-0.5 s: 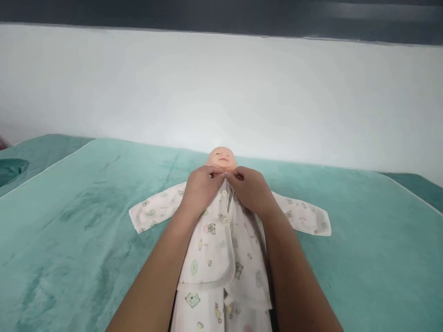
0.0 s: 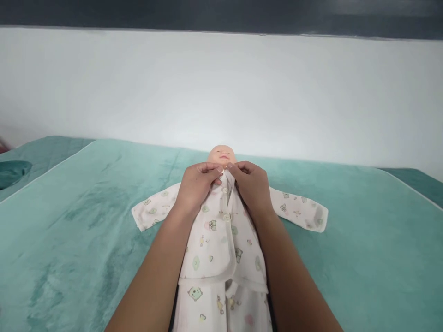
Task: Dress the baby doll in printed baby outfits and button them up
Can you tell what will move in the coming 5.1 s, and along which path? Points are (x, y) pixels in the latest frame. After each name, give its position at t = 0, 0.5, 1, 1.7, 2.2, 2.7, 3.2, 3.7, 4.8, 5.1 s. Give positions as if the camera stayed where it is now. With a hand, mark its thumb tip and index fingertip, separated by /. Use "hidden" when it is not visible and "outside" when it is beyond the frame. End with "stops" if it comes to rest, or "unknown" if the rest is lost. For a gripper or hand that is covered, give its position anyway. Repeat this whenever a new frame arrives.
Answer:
left hand: (224, 169)/(223, 171) (226, 172)/(222, 173) (226, 173)/(221, 175) (224, 169)/(219, 172) (218, 176)/(219, 168) (219, 177)/(218, 169) (216, 186)/(223, 176) (216, 186)/(223, 179) (223, 192)/(224, 195) (225, 192)/(224, 195)
right hand: (230, 165)/(229, 174) (229, 169)/(228, 175) (228, 173)/(225, 172) (224, 179)/(220, 183) (222, 183)/(217, 189) (225, 180)/(226, 177) (232, 188)/(224, 183) (229, 183)/(230, 196) (232, 193)/(244, 205) (235, 188)/(238, 200)

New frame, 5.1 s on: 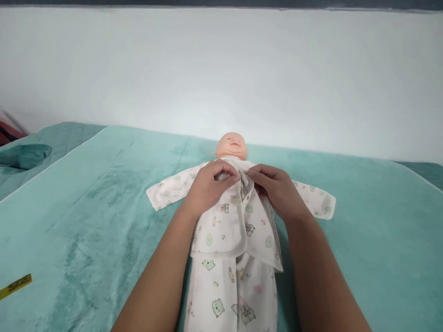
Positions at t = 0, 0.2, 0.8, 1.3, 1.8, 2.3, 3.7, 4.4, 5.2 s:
left hand: (238, 176)/(237, 179) (237, 174)/(236, 175) (238, 174)/(236, 175) (239, 174)/(235, 175) (239, 174)/(235, 173) (239, 175)/(236, 174) (226, 178)/(236, 177) (239, 208)/(240, 208) (239, 205)/(242, 203)
right hand: (249, 172)/(251, 184) (244, 174)/(244, 180) (243, 176)/(241, 175) (242, 178)/(242, 175) (241, 179)/(241, 175) (242, 175)/(238, 178) (227, 197)/(251, 202) (244, 207)/(255, 216) (243, 198)/(251, 219)

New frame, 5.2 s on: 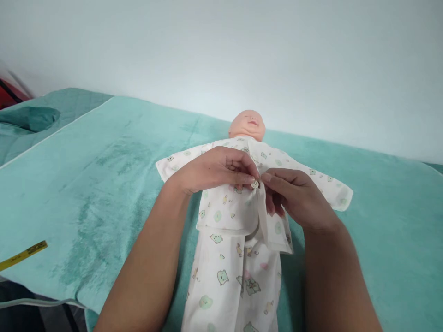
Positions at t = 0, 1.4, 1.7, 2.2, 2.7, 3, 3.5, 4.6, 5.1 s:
left hand: (256, 182)/(259, 181) (245, 184)/(244, 177) (244, 183)/(243, 176) (248, 181)/(251, 176) (255, 178)/(253, 174) (248, 157)/(246, 156) (201, 164)/(200, 150) (147, 170)/(153, 159) (227, 213)/(217, 175)
right hand: (261, 176)/(266, 199) (250, 190)/(258, 184) (250, 190)/(257, 185) (256, 180)/(258, 183) (257, 179)/(257, 182) (271, 164)/(271, 168) (276, 167)/(273, 154) (349, 192)/(348, 185) (277, 208)/(278, 185)

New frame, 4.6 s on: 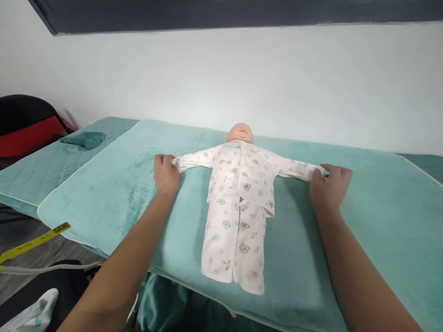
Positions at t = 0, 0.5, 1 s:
baby doll in white printed outfit: (240, 189) (241, 183) (237, 171)
left hand: (172, 167)/(176, 160) (226, 184)/(219, 165) (224, 169)/(216, 157)
right hand: (316, 173)/(317, 169) (260, 182)/(263, 171) (248, 181)/(260, 163)

